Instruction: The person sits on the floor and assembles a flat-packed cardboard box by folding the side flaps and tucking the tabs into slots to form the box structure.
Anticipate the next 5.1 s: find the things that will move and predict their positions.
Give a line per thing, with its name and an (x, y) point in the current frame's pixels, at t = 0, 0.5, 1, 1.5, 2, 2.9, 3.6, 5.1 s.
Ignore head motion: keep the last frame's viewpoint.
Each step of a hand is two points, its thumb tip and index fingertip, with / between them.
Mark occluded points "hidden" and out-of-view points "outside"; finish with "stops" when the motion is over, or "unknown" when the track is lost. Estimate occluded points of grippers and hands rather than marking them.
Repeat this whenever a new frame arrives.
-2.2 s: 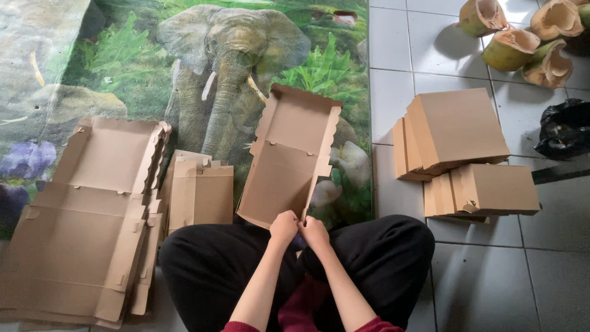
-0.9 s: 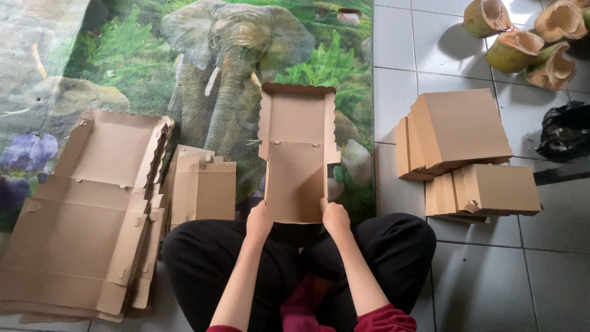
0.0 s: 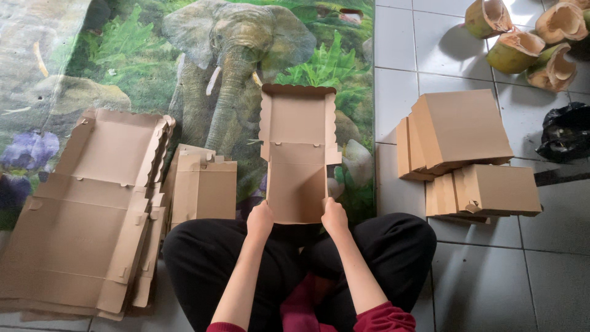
brown cardboard box with scalloped lid: (299, 155) (299, 158) (301, 161) (301, 160) (301, 159) (299, 154) (303, 157) (297, 169)
left hand: (265, 211)/(267, 209) (266, 208)/(266, 210) (272, 212)/(271, 206) (274, 205)/(269, 195) (271, 186)/(269, 182) (267, 180)/(269, 172) (266, 176)/(268, 173) (270, 177)/(266, 180)
right hand: (328, 215)/(327, 208) (322, 213)/(328, 214) (321, 206)/(331, 195) (328, 199)/(331, 182) (324, 198)/(317, 189) (282, 159)/(281, 155) (280, 149)/(281, 148) (270, 176)/(271, 175)

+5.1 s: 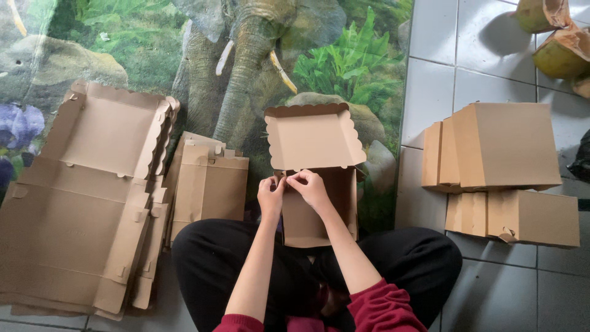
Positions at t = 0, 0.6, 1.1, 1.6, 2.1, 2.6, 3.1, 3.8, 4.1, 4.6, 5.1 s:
left hand: (285, 179)/(280, 180) (285, 180)/(283, 180) (290, 183)/(286, 184) (287, 182)/(285, 189) (289, 182)/(285, 183) (290, 183)/(285, 183) (288, 179)/(283, 181) (273, 175)/(282, 178) (270, 177)/(280, 178) (276, 184)/(277, 181) (294, 202)/(283, 196)
right hand: (288, 181)/(288, 179) (287, 176)/(288, 175) (287, 180)/(290, 175) (291, 182)/(293, 179) (292, 181)/(294, 179) (287, 180)/(289, 177) (288, 180)/(288, 177) (281, 181)/(290, 182) (285, 184)/(290, 192) (330, 189)/(329, 195) (352, 221)/(362, 218)

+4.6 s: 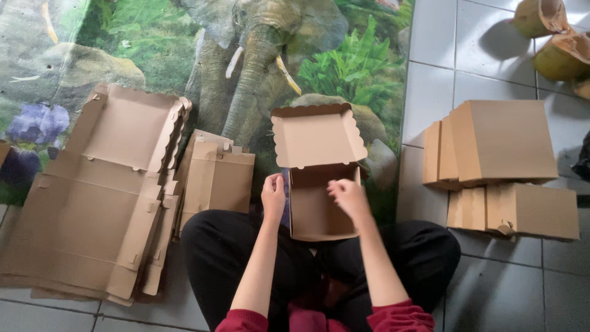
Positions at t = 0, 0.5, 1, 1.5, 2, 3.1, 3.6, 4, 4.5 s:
brown cardboard box with scalloped lid: (321, 172) (322, 174) (326, 171) (333, 182) (330, 171) (329, 174) stops
left hand: (279, 177)/(280, 175) (296, 196)/(286, 191) (305, 222)/(311, 213) (324, 244)/(323, 235) (327, 249)/(326, 227) (316, 244)/(336, 228) (327, 241)/(338, 222) (358, 206)/(350, 195) (346, 207)/(346, 205)
right hand: (331, 182)/(330, 188) (352, 213)/(363, 212) (365, 224)/(362, 227) (360, 222)/(354, 218) (355, 218)/(362, 207) (350, 203)/(351, 204) (352, 204)/(358, 199) (350, 200)/(357, 196) (351, 201)/(356, 194)

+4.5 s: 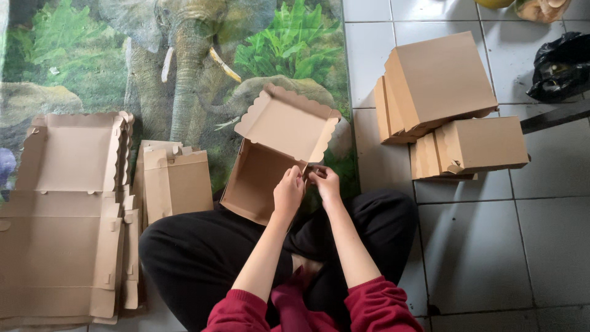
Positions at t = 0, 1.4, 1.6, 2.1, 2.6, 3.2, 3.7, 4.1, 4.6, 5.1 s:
brown cardboard box with scalloped lid: (279, 155) (276, 159) (278, 157) (279, 156) (282, 158) (280, 146) (279, 142) (255, 170) (258, 169) (287, 150)
left hand: (300, 180)/(299, 179) (303, 170)/(299, 170) (299, 169)/(301, 171) (297, 171)/(296, 174) (295, 175)/(293, 169) (218, 177)/(205, 177) (225, 184)/(210, 168) (205, 174)/(213, 173) (219, 172)/(213, 180) (287, 193)/(283, 195)
right hand: (308, 174)/(314, 166) (311, 163)/(311, 168) (294, 171)/(310, 168) (298, 169)/(317, 160) (311, 174)/(311, 182) (321, 155)/(323, 163) (312, 162)/(318, 153) (310, 172)/(301, 167) (320, 181)/(307, 168) (315, 191)/(313, 178)

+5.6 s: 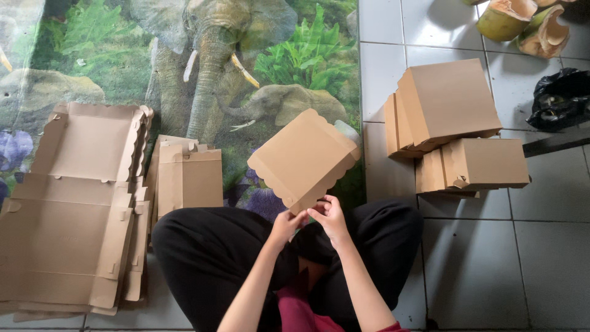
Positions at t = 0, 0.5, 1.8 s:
left hand: (310, 212)/(306, 217) (288, 208)/(282, 205) (290, 207)/(292, 205)
right hand: (307, 210)/(320, 196) (300, 206)/(305, 196) (300, 209)/(302, 203)

